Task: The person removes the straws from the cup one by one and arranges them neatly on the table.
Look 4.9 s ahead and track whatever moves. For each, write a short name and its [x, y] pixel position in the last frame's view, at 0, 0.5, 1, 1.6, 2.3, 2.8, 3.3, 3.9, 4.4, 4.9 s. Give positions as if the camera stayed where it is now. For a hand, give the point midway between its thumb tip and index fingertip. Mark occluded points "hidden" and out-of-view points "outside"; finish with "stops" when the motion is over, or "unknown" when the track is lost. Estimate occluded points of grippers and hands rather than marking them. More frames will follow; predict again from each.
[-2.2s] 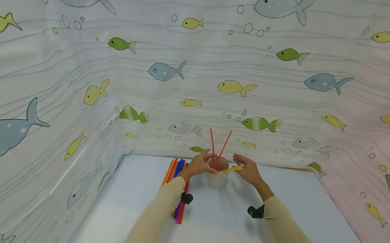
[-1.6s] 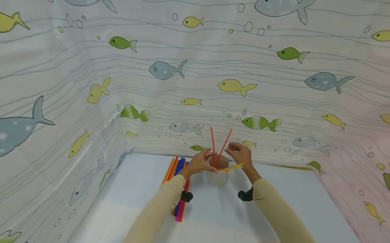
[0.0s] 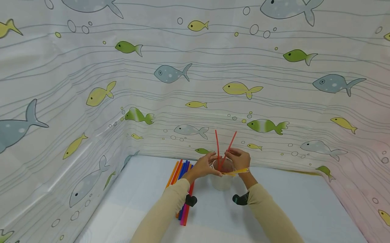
red straw: [227, 153] [231, 147] [243, 136] [257, 138] [256, 159] [251, 172] [249, 184] [247, 194] [246, 197] [247, 197]
right hand: [224, 151] [229, 143] [242, 130] [255, 131] [255, 150] [249, 162] [246, 174] [244, 182] [243, 185] [243, 187]

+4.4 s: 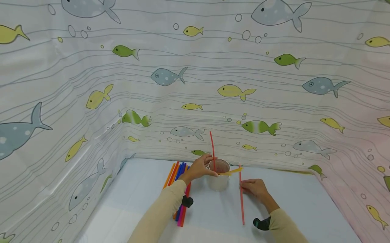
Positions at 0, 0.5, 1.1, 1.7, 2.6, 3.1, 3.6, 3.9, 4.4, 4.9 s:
right hand: [238, 185] [238, 186] [240, 187] [242, 187] [236, 175] [230, 172] [226, 173] [226, 173] [227, 173] [229, 171]

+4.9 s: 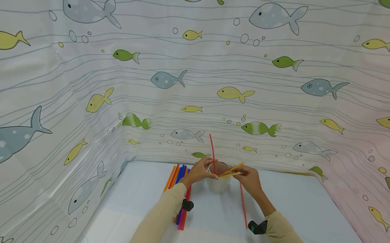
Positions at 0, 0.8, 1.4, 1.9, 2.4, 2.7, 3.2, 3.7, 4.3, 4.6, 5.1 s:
yellow straw: [230, 170] [239, 157] [254, 149] [255, 156] [254, 170] [253, 177] [251, 182] [252, 189] [250, 193] stops
right hand: [229, 173] [237, 157] [251, 149] [254, 152] [251, 162] [250, 167] [249, 174] [247, 181] [246, 186] stops

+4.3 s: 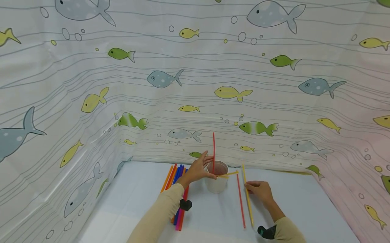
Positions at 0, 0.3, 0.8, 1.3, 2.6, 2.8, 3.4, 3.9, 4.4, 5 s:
red straw: [214, 155] [214, 155] [214, 155] [214, 155] [214, 155] [213, 155] [214, 155] [213, 155] [215, 150] [228, 133]
yellow straw: [248, 195] [246, 198] [246, 198] [242, 216] stops
right hand: [244, 185] [244, 187] [245, 187] [244, 182] [216, 150] [213, 149] [210, 151] [210, 151] [213, 143] [227, 124]

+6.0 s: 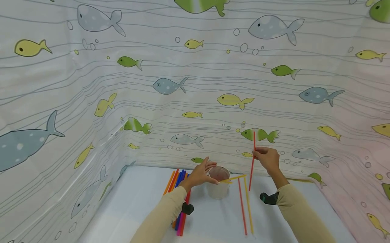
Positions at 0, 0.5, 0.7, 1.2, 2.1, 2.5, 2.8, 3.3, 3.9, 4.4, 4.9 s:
red straw: [253, 161] [255, 178] [255, 183] [254, 193] [254, 201] [254, 203] [253, 204] [254, 207] stops
right hand: [251, 151] [253, 166] [253, 171] [251, 182] [250, 191] [250, 193] [250, 193] [253, 184] [245, 173] [235, 179] [229, 181]

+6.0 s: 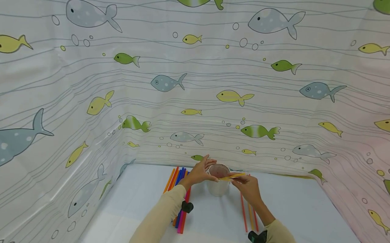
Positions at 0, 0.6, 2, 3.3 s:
yellow straw: [232, 177] [235, 170] [263, 159] [259, 195]
right hand: [227, 178] [233, 170] [260, 156] [254, 182]

